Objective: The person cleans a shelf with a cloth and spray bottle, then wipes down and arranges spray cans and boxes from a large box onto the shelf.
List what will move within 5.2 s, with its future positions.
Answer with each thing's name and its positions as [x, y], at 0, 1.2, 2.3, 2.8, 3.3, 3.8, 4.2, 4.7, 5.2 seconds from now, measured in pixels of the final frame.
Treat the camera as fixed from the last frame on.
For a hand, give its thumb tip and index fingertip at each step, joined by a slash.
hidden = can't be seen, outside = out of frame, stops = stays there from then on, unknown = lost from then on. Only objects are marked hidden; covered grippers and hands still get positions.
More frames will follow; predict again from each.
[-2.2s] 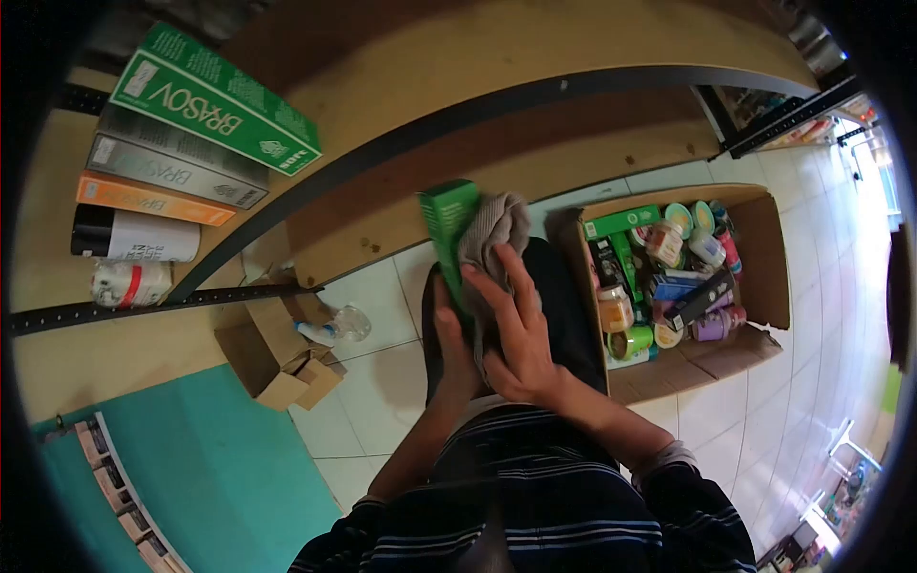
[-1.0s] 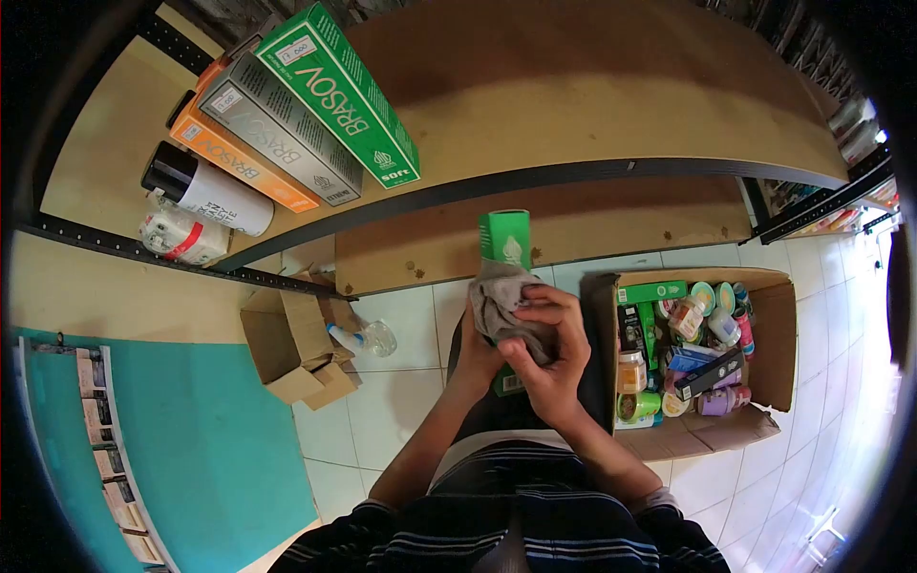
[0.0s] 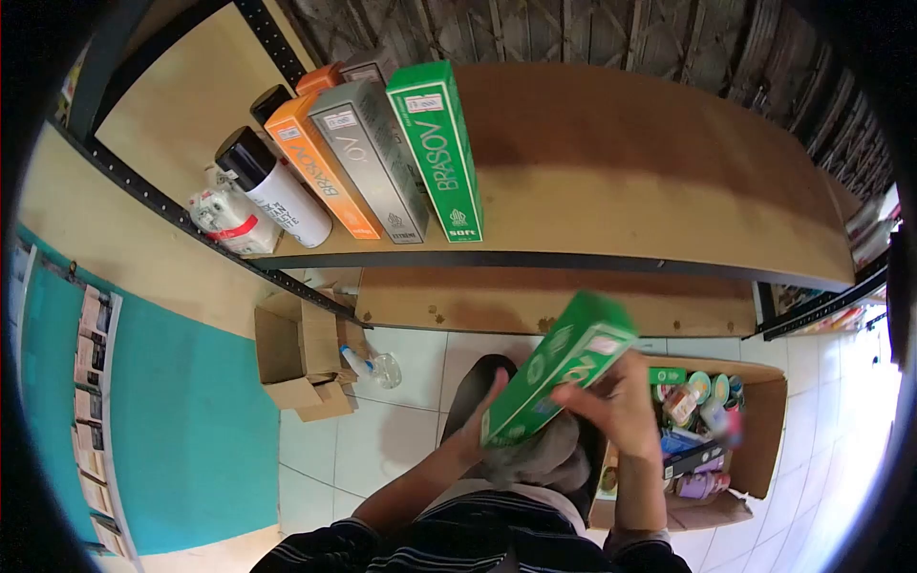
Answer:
green Brasov box: [557, 371] [485, 84] [427, 66] [442, 112] stops
gray cloth: [537, 457] [505, 446] [506, 447] [514, 461] [529, 434] [518, 427] [513, 455] [528, 393] [528, 384]
green Brasov box: [665, 375] [665, 375] [665, 375] [665, 375] [658, 374] [620, 367] [526, 366] [539, 360] [539, 356]
left hand: [504, 393]/[549, 400] [502, 404]/[525, 424] [507, 412]/[527, 430] [533, 440]/[529, 438] [531, 433]/[524, 408] [595, 405]/[585, 378] [499, 365]/[533, 363] [520, 387]/[526, 369] [548, 412]/[528, 365]
right hand: [557, 387]/[573, 333] [485, 168]/[495, 133] [485, 177]/[485, 135] [653, 387]/[657, 388] [655, 380]/[645, 380] [609, 402]/[608, 382] [524, 429]/[530, 401] [542, 430]/[553, 396] [546, 401]/[553, 367]

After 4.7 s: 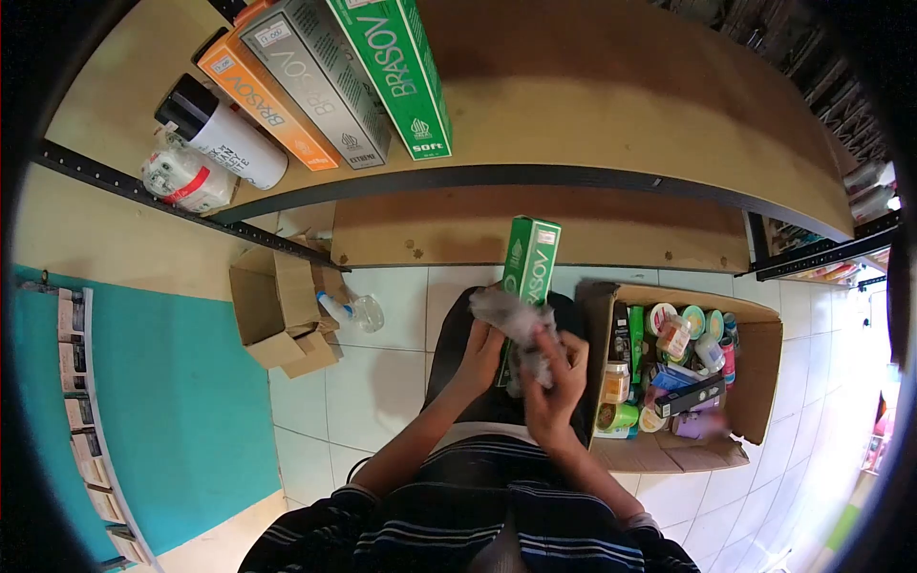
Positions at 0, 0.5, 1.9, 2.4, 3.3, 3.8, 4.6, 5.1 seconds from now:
green Brasov box: [401, 27] [401, 27] [401, 27] [401, 27] outside outside outside outside
gray cloth: [516, 327] [514, 316] [496, 360] [490, 367] stops
green Brasov box: [526, 286] [525, 278] [566, 3] outside outside outside outside outside
left hand: [506, 320]/[512, 300] [539, 348]/[514, 295] [494, 331]/[504, 328] [488, 342]/[497, 338] stops
right hand: [534, 368]/[544, 330] [536, 335]/[542, 296] outside [542, 6]/outside [433, 67]/[429, 25] [434, 79]/[427, 41] [537, 77]/[557, 10] [507, 40]/[512, 14]

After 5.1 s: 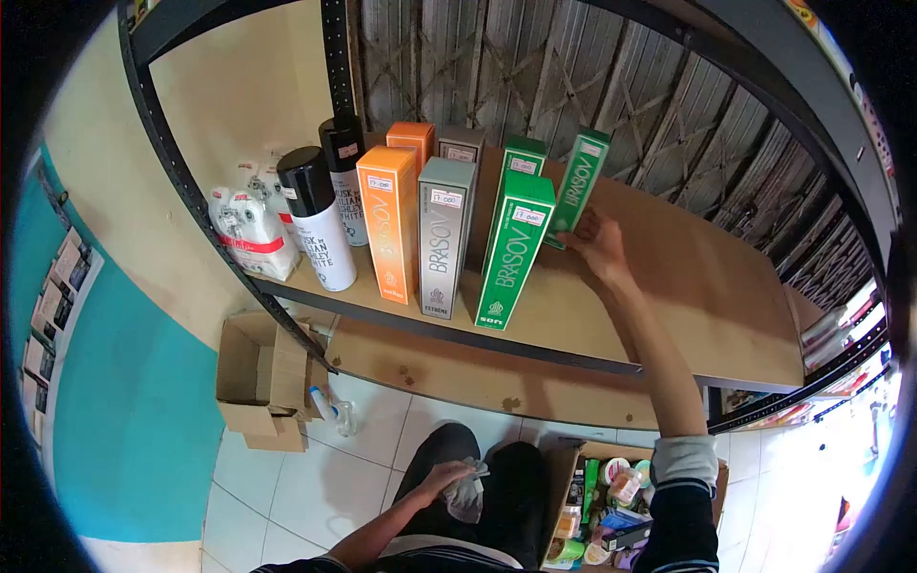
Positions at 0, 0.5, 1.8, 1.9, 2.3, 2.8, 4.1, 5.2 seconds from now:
gray cloth: [466, 493] [465, 490] [492, 487] [496, 487] [495, 500] [493, 519] [518, 496] [539, 525]
green Brasov box: [577, 189] [523, 128] hidden hidden [529, 130] stops
black Brasov box: [628, 537] [628, 537] [628, 537] [628, 537] [628, 537] [628, 534] [498, 448] [547, 492]
left hand: [467, 472]/[474, 471] [466, 471]/[474, 470] [482, 514]/[494, 491] [485, 515]/[500, 490] [476, 523]/[475, 507] [523, 501]/[525, 470] [492, 425]/[534, 435] [509, 509]/[519, 494]
right hand: [560, 235]/[569, 211] [512, 220]/[518, 194] [644, 445]/[655, 434] [648, 490]/[654, 485] [616, 530]/[624, 530] [620, 537]/[618, 531] [529, 491]/[528, 481] [563, 489]/[576, 461]

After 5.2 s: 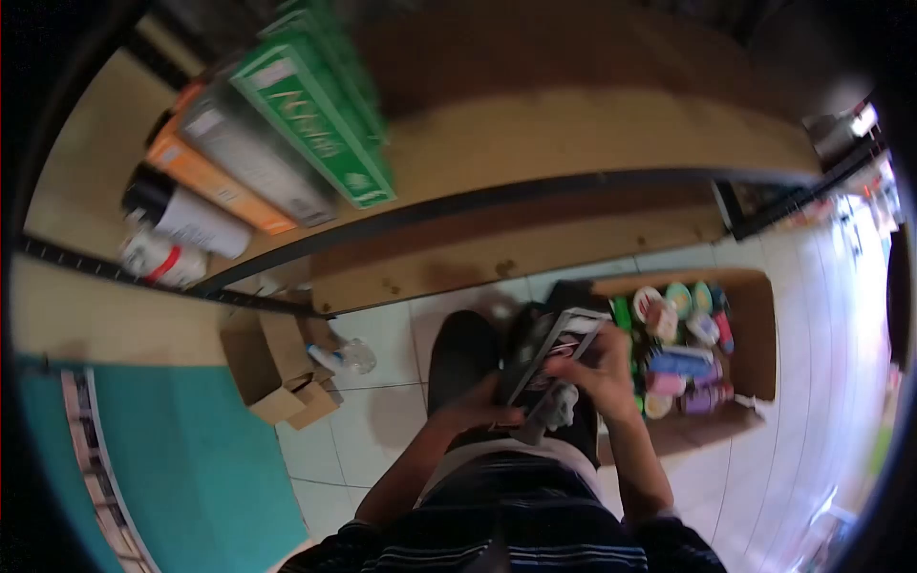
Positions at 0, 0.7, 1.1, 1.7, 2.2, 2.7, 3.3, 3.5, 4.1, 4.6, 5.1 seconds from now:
gray cloth: [556, 407] [496, 353] [493, 348] [495, 350] [504, 357] [517, 387] [521, 383] [524, 389] [492, 404] [510, 377] [503, 379]
black Brasov box: [552, 365] [448, 67] [422, 79] [405, 92] [390, 98] stops
blue Brasov box: [682, 362] hidden hidden hidden hidden [686, 357] [682, 349] [660, 331] [496, 329] [506, 313] [465, 317]
left hand: [509, 400]/[526, 374] [450, 356]/[504, 346] [459, 346]/[500, 343] [464, 348]/[501, 345] [469, 351]/[501, 348] [515, 410]/[517, 395] [519, 398]/[518, 363] [545, 375]/[537, 335] [475, 349]/[486, 336] [475, 353]/[481, 325] [484, 379]/[473, 338]
right hand: [546, 366]/[555, 323] [428, 127]/[440, 69] [424, 168]/[427, 111] [419, 185]/[421, 125] [435, 186]/[448, 109] [661, 346]/[662, 354] [660, 349]/[650, 348] [625, 358]/[616, 348] [496, 405]/[498, 371] [518, 399]/[522, 370] [511, 400]/[505, 369]

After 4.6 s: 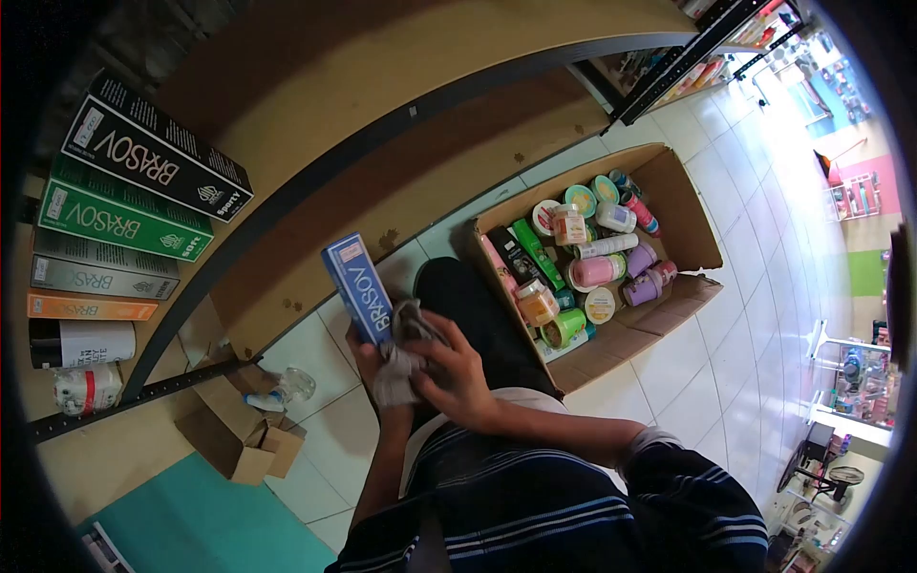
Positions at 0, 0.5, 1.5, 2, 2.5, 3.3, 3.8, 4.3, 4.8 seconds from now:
gray cloth: [403, 358] [393, 364] [440, 373] [445, 365] [444, 369] [439, 372] [422, 373] [403, 366] [479, 168]
blue Brasov box: [364, 297] [338, 315] [262, 30] [249, 51] [227, 104] stops
large cardboard box of toiletries: [593, 265] [593, 265] [593, 265] [593, 265] [593, 265] [603, 254] [612, 249] [626, 249] [625, 241]
left hand: [357, 348]/[361, 314] [386, 367]/[365, 328] [434, 376]/[423, 339] [436, 370]/[430, 339] [436, 368]/[432, 339] [427, 373]/[424, 342] [411, 375]/[411, 346] [389, 360]/[396, 340] [458, 156]/[471, 100]
right hand: [422, 376]/[412, 345] [410, 383]/[391, 353] [259, 89]/[264, 34] [263, 133]/[251, 65] [416, 207]/[459, 124] [550, 329]/[552, 317] [561, 314]/[566, 302] [564, 316]/[567, 306] [561, 317]/[564, 314]

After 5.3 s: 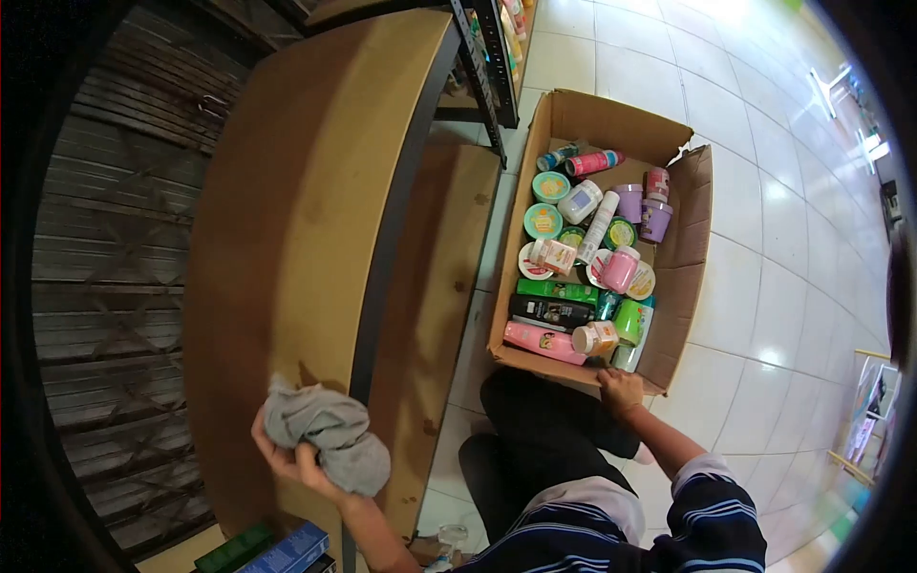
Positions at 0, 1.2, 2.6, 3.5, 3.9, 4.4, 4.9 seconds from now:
gray cloth: [330, 434] [315, 426] [437, 526] [424, 567] [473, 532] [452, 519] [480, 491]
large cardboard box of toiletries: [599, 246] [602, 289] stops
slim white spray can: [598, 226] [600, 219] [459, 483] [412, 487] [289, 506] [237, 467] [252, 471]
left hand: [307, 441]/[272, 400] [289, 436]/[257, 413] [426, 551]/[437, 522] outside/[411, 547] outside/[282, 560] [256, 520]/[238, 516] [292, 516]/[256, 525]
right hand: [602, 383]/[603, 381] [580, 264]/[595, 249] [480, 527]/[475, 517] [454, 564]/[416, 571] [419, 518]/[445, 514] [383, 500]/[399, 501] [418, 465]/[431, 468]

